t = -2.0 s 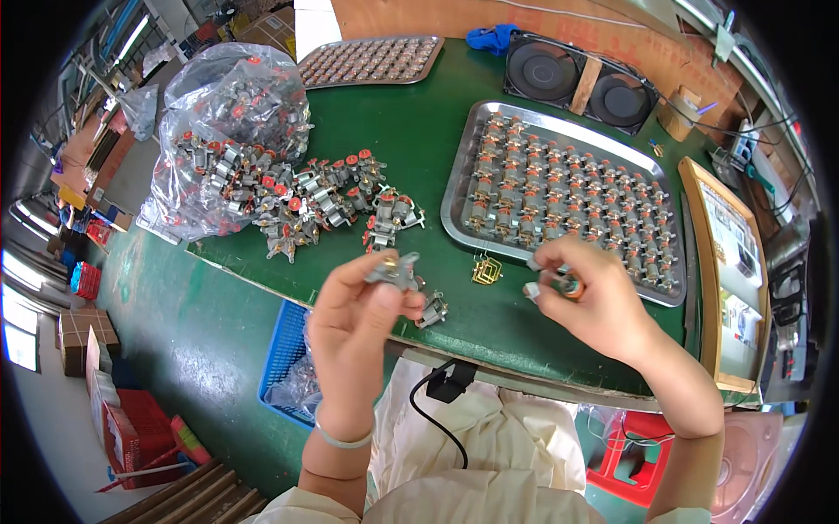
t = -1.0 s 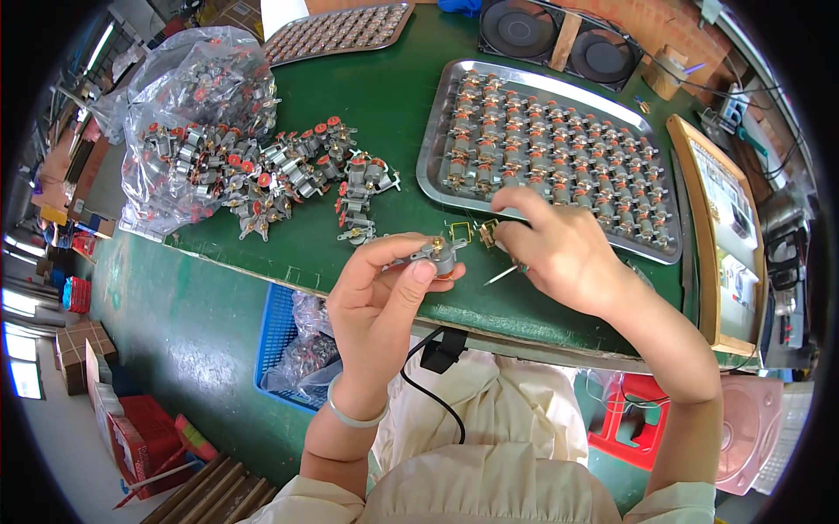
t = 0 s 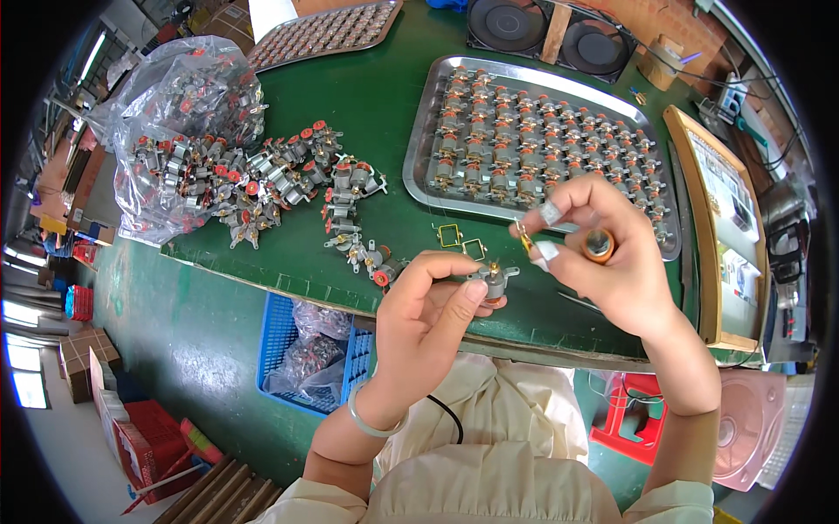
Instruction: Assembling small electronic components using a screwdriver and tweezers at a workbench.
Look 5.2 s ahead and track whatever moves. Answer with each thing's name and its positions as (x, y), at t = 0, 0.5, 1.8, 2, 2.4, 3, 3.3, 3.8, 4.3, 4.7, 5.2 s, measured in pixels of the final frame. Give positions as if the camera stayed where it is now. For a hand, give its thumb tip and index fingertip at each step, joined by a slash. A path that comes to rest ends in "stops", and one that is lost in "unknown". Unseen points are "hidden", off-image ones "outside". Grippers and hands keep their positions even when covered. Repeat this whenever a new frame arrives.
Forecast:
grey metal component with red cap: (493, 279) (521, 269) (500, 236) (503, 241) (507, 255) (505, 250) (497, 233) (504, 238) (503, 235) (514, 246) (538, 278)
orange-handled screwdriver: (598, 246) (596, 263) (562, 300) (569, 310) (569, 316) (566, 309) (570, 288) (571, 295) (570, 288) (613, 276) (602, 223)
small square brass frame: (524, 238) (530, 264) (498, 233) (503, 238) (507, 251) (505, 244) (497, 227) (503, 232) (502, 228) hidden hidden
left hand: (476, 286)/(476, 272) (506, 270)/(505, 250) (481, 251)/(474, 204) (489, 257)/(474, 206) (494, 275)/(476, 216) (491, 267)/(475, 212) (482, 249)/(474, 203) (491, 251)/(477, 206) (491, 250)/(475, 205) (506, 266)/(499, 219) (532, 293)/(540, 261)
right hand: (550, 254)/(550, 216) (553, 274)/(549, 235) (574, 318)/(576, 282) (598, 289)/(550, 308) (589, 304)/(561, 310) (594, 276)/(560, 312) (575, 293)/(580, 286) (596, 269)/(563, 293) (595, 271)/(569, 290) (625, 271)/(620, 254) (601, 238)/(618, 163)

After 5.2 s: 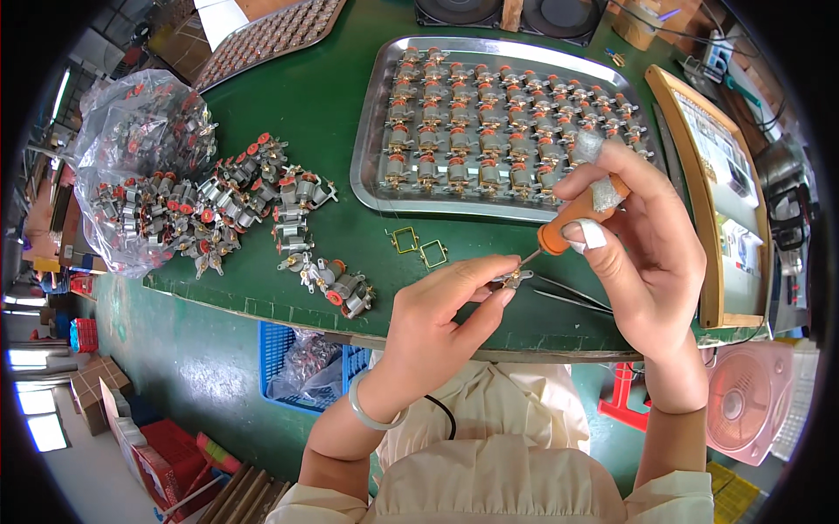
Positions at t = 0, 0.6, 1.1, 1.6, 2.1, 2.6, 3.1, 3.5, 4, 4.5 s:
grey metal component with red cap: (510, 279) (509, 277) (510, 276) (508, 274) (512, 274) (512, 277) (527, 280) (535, 283) (530, 259) (521, 258)
orange-handled screwdriver: (574, 220) (569, 220) (562, 223) (554, 202) (567, 216) (570, 223) (617, 282) (623, 282) (573, 324) (581, 317)
small square brass frame: hidden hidden hidden hidden hidden hidden (522, 282) (529, 282) (529, 261) (518, 259)
left hand: (505, 295)/(511, 260) (506, 293)/(508, 261) (508, 292)/(509, 262) (507, 289)/(504, 259) (500, 291)/(504, 258) (503, 292)/(507, 259) (493, 261)/(515, 238) (500, 263)/(522, 241) (514, 274)/(507, 256) (502, 272)/(498, 257)
right hand: (575, 239)/(592, 142) (569, 223)/(581, 148) (567, 229)/(578, 149) (566, 206)/(559, 133) (571, 202)/(560, 138) (562, 189)/(594, 214) (561, 276)/(551, 255) (574, 265)/(563, 251) (526, 295)/(544, 270) (532, 296)/(542, 268)

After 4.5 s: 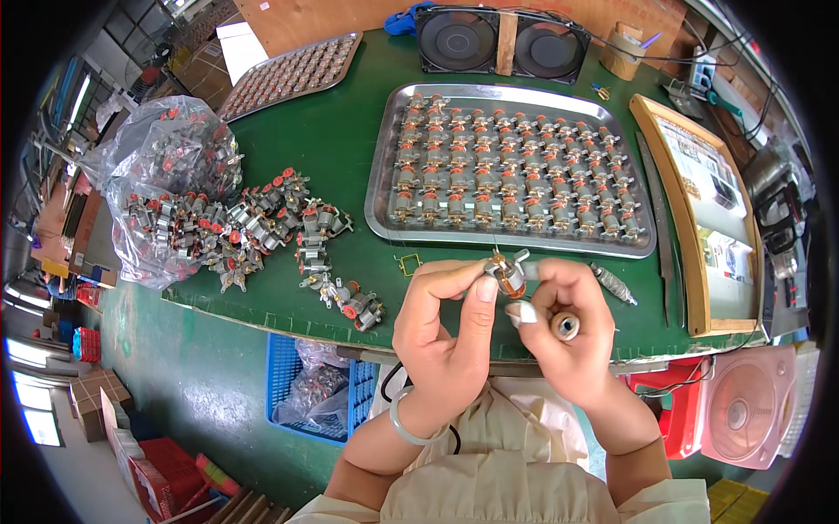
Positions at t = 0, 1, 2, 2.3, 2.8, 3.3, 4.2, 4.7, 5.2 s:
grey metal component with red cap: (507, 274) (509, 277) (504, 262) (505, 266) (509, 269) (498, 260) (491, 260) (507, 267) (503, 265)
orange-handled screwdriver: (564, 324) (558, 331) (571, 332) (593, 308) (587, 343) (597, 310) (602, 308) (571, 364) (593, 310)
metal tweezers: hidden hidden (545, 292) (538, 305) (537, 310) (550, 329) (553, 329) (533, 306) (537, 309)
small square brass frame: (505, 275) (507, 279) (499, 263) (499, 266) (503, 269) (492, 259) (483, 260) (499, 267) (495, 265)
left hand: (491, 284)/(487, 272) (488, 287)/(482, 275) (492, 281)/(487, 267) (503, 299)/(490, 269) (506, 302)/(492, 270) (493, 288)/(484, 248) (491, 293)/(460, 230) (499, 299)/(480, 237) (501, 296)/(487, 242)
right hand: (519, 308)/(527, 283) (521, 300)/(533, 277) (551, 307)/(552, 278) (545, 317)/(537, 303) (553, 325)/(539, 304) (550, 328)/(533, 311) (554, 331)/(534, 313) (545, 329)/(537, 298) (540, 322)/(527, 301)

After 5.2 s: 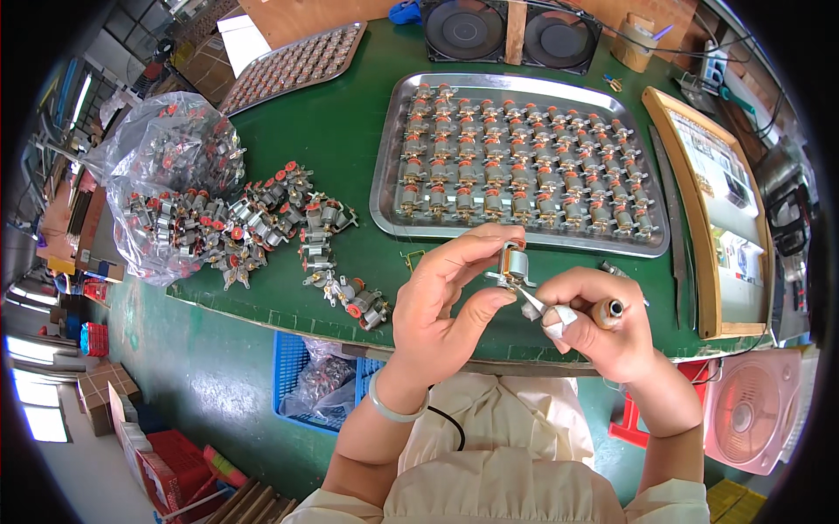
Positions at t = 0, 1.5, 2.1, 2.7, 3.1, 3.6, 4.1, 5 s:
grey metal component with red cap: (514, 265) (521, 269) (500, 264) (494, 260) (492, 258) (499, 262) (503, 264) (505, 255)
orange-handled screwdriver: (606, 313) (582, 317) (579, 315) (580, 353) (558, 371) (597, 339) (605, 318) (631, 309)
metal tweezers: (548, 312) (565, 290) (558, 297) (543, 309) (539, 304) (545, 310) (545, 310) (563, 306)
small square brass frame: (506, 265) (513, 268) (495, 267) (489, 263) (487, 261) (493, 264) (495, 264) (502, 257)
left hand: (511, 297)/(498, 241) (525, 302)/(499, 268) (503, 291)/(486, 279) (491, 286)/(483, 276) (491, 281)/(478, 273) (497, 294)/(479, 273) (500, 297)/(481, 275) (507, 283)/(498, 269)
right hand: (551, 324)/(538, 302) (554, 302)/(555, 281) (577, 317)/(584, 281) (547, 331)/(551, 308) (555, 342)/(548, 299) (558, 331)/(553, 304) (556, 329)/(547, 307) (622, 307)/(631, 280)

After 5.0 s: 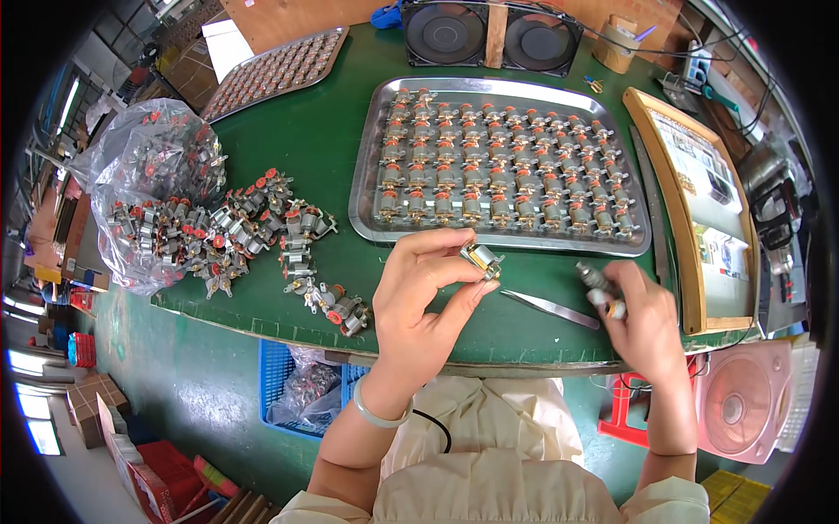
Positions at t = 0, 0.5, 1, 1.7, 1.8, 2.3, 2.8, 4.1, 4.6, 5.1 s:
grey metal component with red cap: (481, 258) (480, 255) (471, 247) (514, 273) (505, 274) hidden hidden hidden hidden hidden
grey metal component with red cap: (349, 316) (349, 316) (349, 316) (349, 316) (349, 316) (353, 311) (357, 307) (379, 307) (387, 318) (378, 302)
orange-handled screwdriver: (612, 308) (592, 319) (585, 317) (586, 306) (568, 302) (478, 91) (448, 110) (405, 278) (427, 287) (444, 317)
grey tape-wrapped socket tool: (596, 280) (535, 286) (536, 280) (552, 276) (554, 275) (564, 272) stops
small square brass frame: (478, 261) (478, 259) (469, 251) (509, 275) (499, 276) hidden hidden hidden hidden hidden
left hand: (484, 286)/(474, 273) (483, 281)/(483, 270) (473, 274)/(472, 262) (506, 299)/(486, 270) (503, 300)/(480, 270) (402, 329)/(374, 255) (354, 335)/(349, 296) (364, 323)/(360, 296) (383, 325)/(371, 291) (380, 320)/(372, 285)
right hand: (604, 306)/(612, 278) (543, 307)/(554, 278) (539, 301)/(551, 273) (559, 301)/(548, 262) (545, 298)/(531, 263) (483, 93)/(471, 84) (431, 135)/(424, 125) (401, 323)/(404, 296) (400, 327)/(421, 294) (427, 307)/(393, 283)

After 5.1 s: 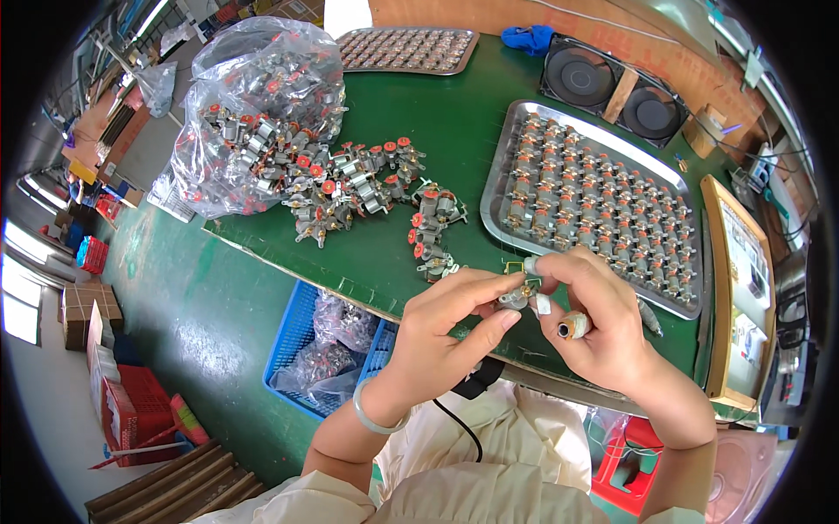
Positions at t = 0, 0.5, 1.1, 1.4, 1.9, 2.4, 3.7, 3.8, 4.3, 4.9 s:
grey metal component with red cap: (518, 297) (524, 298) (491, 329) (503, 331) (508, 331) (534, 312) (569, 306) (569, 306) (555, 299) (553, 275)
orange-handled screwdriver: (573, 325) (569, 312) (566, 308) (551, 318) (564, 318) (620, 289) (619, 305) (620, 304) (647, 336) (607, 348)
small square brass frame: (533, 288) (533, 288) (533, 288) (533, 288) (539, 286) (559, 296) (574, 299) (574, 300) (556, 299) (550, 272)
left hand: (508, 314)/(516, 280) (503, 305)/(509, 276) (474, 331)/(482, 311) (487, 335)/(493, 321) (492, 337)/(497, 321) (519, 315)/(518, 299) (560, 300)/(558, 288) (561, 301)/(559, 289) (552, 305)/(545, 277) (540, 282)/(542, 245)
right hand: (552, 313)/(545, 283) (544, 318)/(552, 295) (564, 301)/(554, 256) (563, 302)/(540, 259) (566, 300)/(546, 259) (586, 307)/(579, 252) (587, 317)/(594, 270) (587, 317)/(594, 270) (636, 314)/(634, 297) (592, 357)/(617, 329)

